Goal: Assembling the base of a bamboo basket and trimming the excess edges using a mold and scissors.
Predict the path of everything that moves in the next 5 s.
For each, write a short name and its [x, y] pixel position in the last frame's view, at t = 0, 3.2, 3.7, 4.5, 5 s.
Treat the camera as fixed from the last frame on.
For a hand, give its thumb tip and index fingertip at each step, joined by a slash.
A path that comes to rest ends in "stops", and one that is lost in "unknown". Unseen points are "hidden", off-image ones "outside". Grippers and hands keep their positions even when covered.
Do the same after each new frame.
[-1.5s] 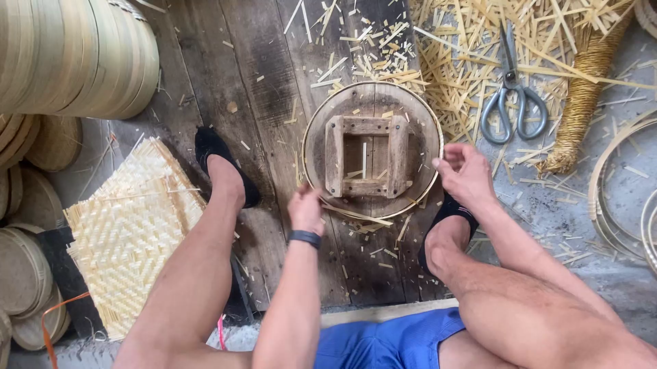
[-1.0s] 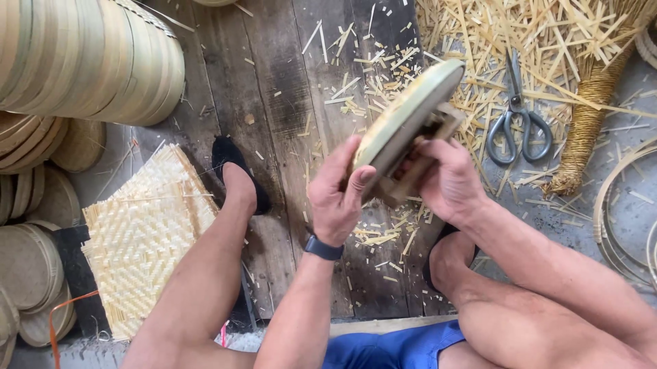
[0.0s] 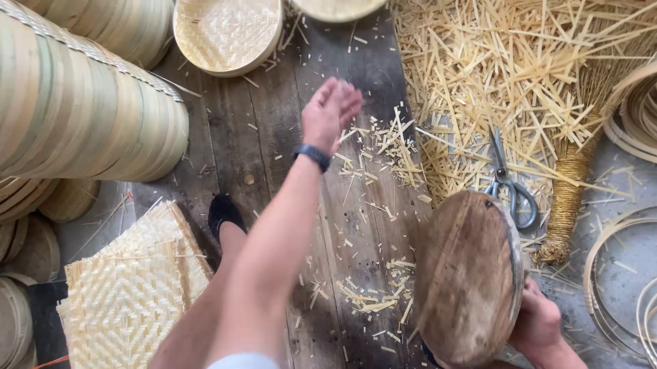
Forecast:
round wooden mold: [470, 277] [396, 206] [391, 200] hidden hidden
shallow woven bamboo basket: [339, 6] outside stops
square woven bamboo mat: [128, 307] hidden hidden [367, 228] [400, 207]
right hand: [512, 291]/[486, 273] [451, 258]/[442, 257] [447, 247]/[438, 248] [494, 189]/[458, 198] [461, 192]/[465, 180]

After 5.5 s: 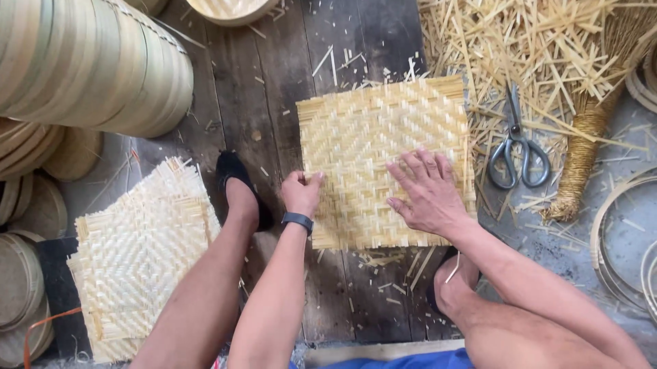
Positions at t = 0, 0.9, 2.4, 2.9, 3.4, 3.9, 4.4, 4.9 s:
square woven bamboo mat: [386, 164] [385, 165] [395, 216] stops
thin bamboo hoop: hidden hidden outside outside [545, 327] [471, 331] [413, 177] [443, 149]
left hand: [321, 173]/[310, 180] [327, 183]/[316, 178] [418, 220]/[414, 191] [625, 346]/outside [400, 254]/[414, 272] [359, 184]/[371, 240] [273, 154]/[302, 155] [283, 146]/[326, 155]
right hand: [393, 196]/[398, 156] [393, 202]/[392, 166] outside outside [475, 296]/[558, 245] [387, 227]/[430, 230] [565, 109]/[522, 105] outside/[590, 115]

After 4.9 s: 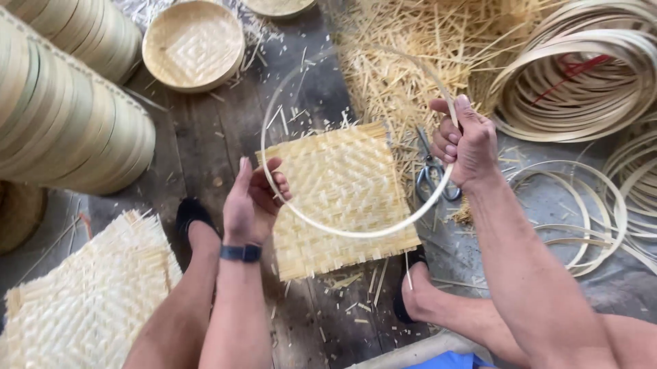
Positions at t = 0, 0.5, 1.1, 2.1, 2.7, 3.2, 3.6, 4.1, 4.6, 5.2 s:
square woven bamboo mat: [339, 201] [339, 201] [339, 201] [339, 201] [339, 201] [339, 201] [339, 201] [339, 201] [331, 177] [331, 169]
thin bamboo hoop: [359, 141] [368, 214] [343, 171] [329, 167] [328, 187] [331, 189] [332, 193] [332, 196] [343, 197] [335, 195]
left hand: [242, 159]/[278, 162] [284, 176]/[282, 202] [226, 168]/[258, 164] [248, 178]/[253, 176] [271, 205]/[263, 201] [273, 207]/[270, 208] [276, 210]/[270, 211] [276, 212]/[272, 215] [318, 139]/[316, 140] [318, 138]/[318, 137]
right hand: [463, 96]/[436, 108] [418, 125]/[425, 150] [430, 121]/[408, 121] [391, 153]/[388, 134] [381, 174]/[383, 166] [381, 174]/[386, 171] [381, 178]/[385, 174] [385, 182]/[388, 178] [322, 259]/[317, 218] [326, 152]/[326, 134]

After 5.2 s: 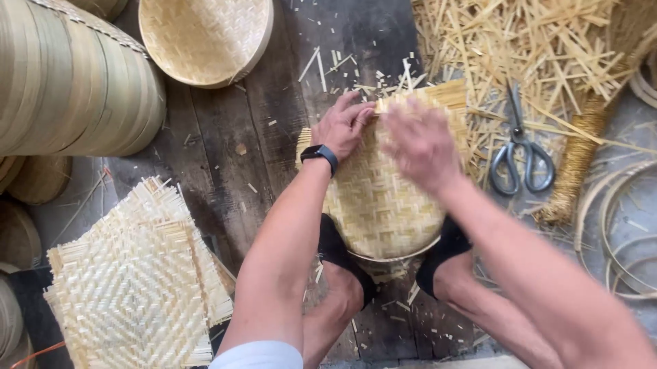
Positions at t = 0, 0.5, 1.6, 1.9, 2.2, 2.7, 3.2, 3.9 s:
round wooden mold: hidden hidden hidden hidden hidden hidden [388, 185] [379, 205]
square woven bamboo mat: [385, 179] [391, 180] [382, 185] [371, 176] [371, 176] [371, 180] [388, 184] [384, 204]
thin bamboo hoop: [384, 187] [391, 182] [382, 186] [371, 179] [371, 179] [371, 182] [388, 185] [381, 204]
large metal scissors: [518, 141] [518, 141] [518, 141] [518, 141] [518, 141] [518, 141] [518, 141] [502, 162]
left hand: [371, 111]/[372, 104] [379, 95]/[370, 110] [325, 124]/[324, 143] [256, 162]/[267, 163] [260, 181]/[272, 181] [288, 170]/[299, 176] [260, 167]/[314, 163] [409, 173]/[337, 167]
right hand: [381, 143]/[385, 116] [397, 106]/[397, 106] [445, 117]/[440, 144] [599, 84]/[590, 104] [583, 203]/[601, 209] [432, 192]/[441, 191] [490, 164]/[458, 166] [496, 202]/[511, 189]

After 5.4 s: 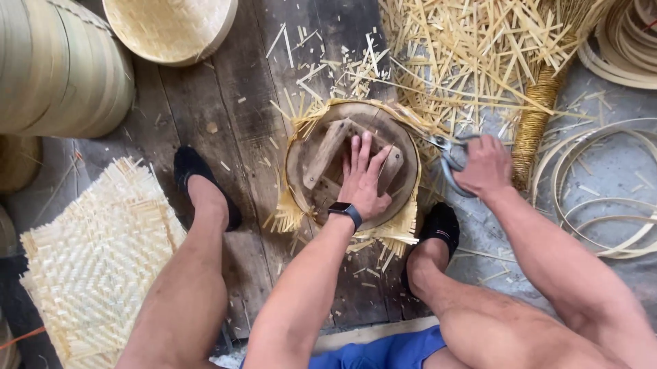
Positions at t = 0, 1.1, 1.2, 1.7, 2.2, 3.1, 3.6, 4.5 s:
large metal scissors: [443, 145] [414, 130] [420, 130] [435, 131] [436, 133] [410, 118] [407, 119] [405, 122]
left hand: [385, 195]/[387, 145] [394, 179]/[358, 143] [393, 183]/[358, 145] [379, 201]/[367, 152] [361, 221]/[372, 168] [387, 178]/[355, 133] [376, 197]/[363, 142] [391, 167]/[343, 140]
right hand: [444, 152]/[470, 145] [431, 142]/[451, 132] [447, 141]/[462, 141] [453, 138]/[470, 141] [455, 140]/[471, 139] [425, 138]/[443, 128] [423, 135]/[444, 123] [416, 138]/[444, 124]

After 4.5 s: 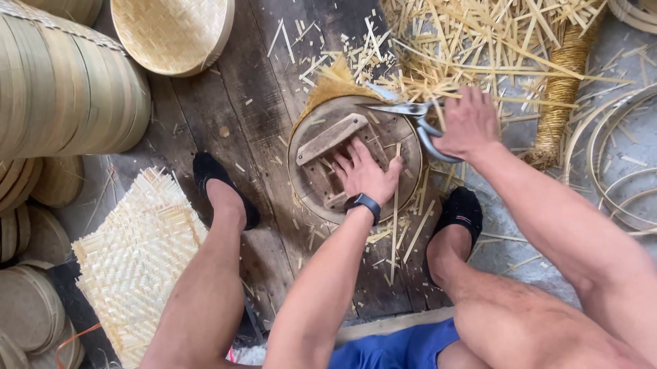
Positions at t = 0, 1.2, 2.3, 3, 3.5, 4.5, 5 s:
round wooden mold: [355, 160] [355, 161] [357, 163] [363, 164] [362, 164] [367, 154] [365, 155]
square woven bamboo mat: [355, 160] [355, 161] [357, 163] [363, 164] [362, 164] [367, 154] [365, 155]
thin bamboo hoop: [355, 160] [355, 161] [357, 163] [363, 164] [362, 164] [367, 154] [365, 155]
large metal scissors: [417, 111] [452, 118] [479, 70] [488, 101] stops
left hand: [402, 160]/[352, 137] [370, 207]/[371, 153] [366, 194]/[375, 167] [393, 99]/[380, 101] [394, 99]/[383, 101] [334, 215]/[328, 211] [342, 218]/[337, 218]
right hand: [429, 127]/[459, 109] [465, 128]/[486, 124] [478, 98]/[508, 102] [564, 32]/[544, 47] [419, 152]/[426, 157] [428, 178]/[434, 170] [427, 180]/[433, 176]

